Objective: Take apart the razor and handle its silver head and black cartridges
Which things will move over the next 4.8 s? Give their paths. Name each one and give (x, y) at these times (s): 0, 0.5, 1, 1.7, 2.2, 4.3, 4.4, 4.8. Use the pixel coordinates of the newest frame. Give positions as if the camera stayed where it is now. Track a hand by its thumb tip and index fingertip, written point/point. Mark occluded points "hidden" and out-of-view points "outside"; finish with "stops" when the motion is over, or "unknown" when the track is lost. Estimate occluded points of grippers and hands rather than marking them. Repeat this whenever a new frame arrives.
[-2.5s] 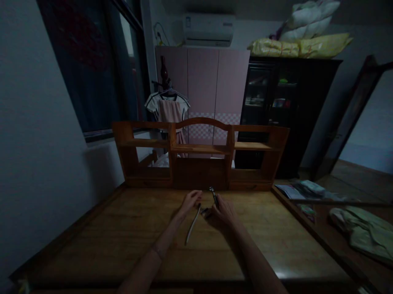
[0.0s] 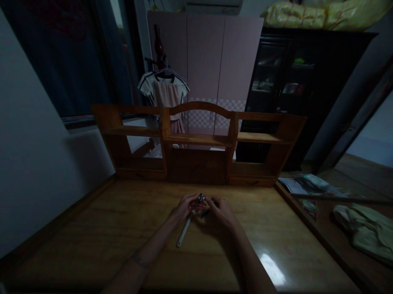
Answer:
razor handle with silver head: (210, 201) (212, 202) (215, 198) (228, 192) (227, 192) (212, 190) (214, 190) (212, 192)
black razor cartridge: (200, 198) (202, 198) (198, 196) (206, 207) hidden (200, 208) stops
white toothbrush: (185, 229) (185, 229) (185, 229) (185, 229) (185, 229) (190, 191) stops
left hand: (200, 195)/(204, 197) (201, 197)/(205, 198) (198, 194)/(201, 195) (206, 205)/(204, 203) unknown
right hand: (209, 200)/(210, 207) (208, 201)/(213, 209) (213, 196)/(217, 207) (228, 188)/(229, 201) (228, 188)/(227, 202) (212, 196)/(212, 196) stops

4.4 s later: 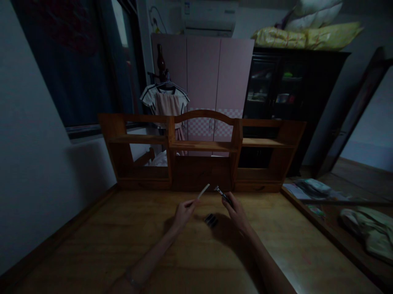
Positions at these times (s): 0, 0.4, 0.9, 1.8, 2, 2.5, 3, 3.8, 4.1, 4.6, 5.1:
right hand: (224, 201)/(223, 202) (224, 203)/(222, 202) (224, 204)/(221, 203) (227, 205)/(223, 202) (228, 206)/(224, 202) (228, 206)/(223, 199) (227, 205)/(223, 198) (226, 205)/(223, 198) (226, 204)/(223, 199) (229, 213)/(221, 202) (225, 209)/(220, 204)

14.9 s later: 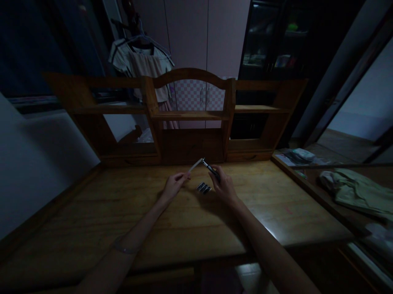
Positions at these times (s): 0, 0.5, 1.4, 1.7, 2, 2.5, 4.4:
razor handle with silver head: (211, 170) (210, 169) (211, 170) (211, 170) (212, 169) (211, 171) (226, 168)
white toothbrush: (190, 171) (188, 169) (190, 170) (190, 170) (191, 170) (190, 170) (173, 185)
left hand: (188, 174)/(190, 178) (187, 173)/(189, 177) (188, 174)/(190, 178) (189, 174)/(190, 179) (189, 174)/(190, 179) (188, 174)/(189, 179) (173, 184)/(171, 189)
right hand: (212, 174)/(210, 169) (211, 175)/(209, 169) (211, 175)/(209, 168) (211, 174)/(209, 167) (212, 173)/(211, 167) (213, 175)/(209, 167) (228, 164)/(224, 173)

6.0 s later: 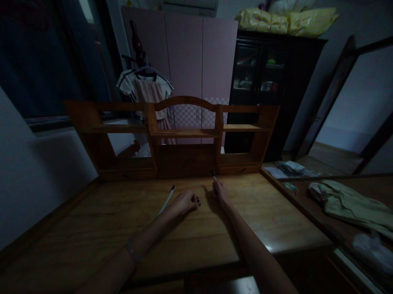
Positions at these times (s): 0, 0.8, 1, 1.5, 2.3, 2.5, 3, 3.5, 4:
razor handle with silver head: (215, 180) (207, 179) (207, 182) (201, 190) (202, 192) stops
black razor cartridge: (197, 199) (195, 191) (191, 187) (193, 188) (193, 190) stops
left hand: (197, 206)/(196, 204) (194, 190)/(194, 191) (189, 186)/(191, 187) (192, 189)/(193, 189) (192, 192)/(195, 185) stops
right hand: (216, 179)/(215, 188) (205, 184)/(207, 183) (205, 184)/(204, 186) (200, 190)/(202, 198) (201, 191)/(203, 199) stops

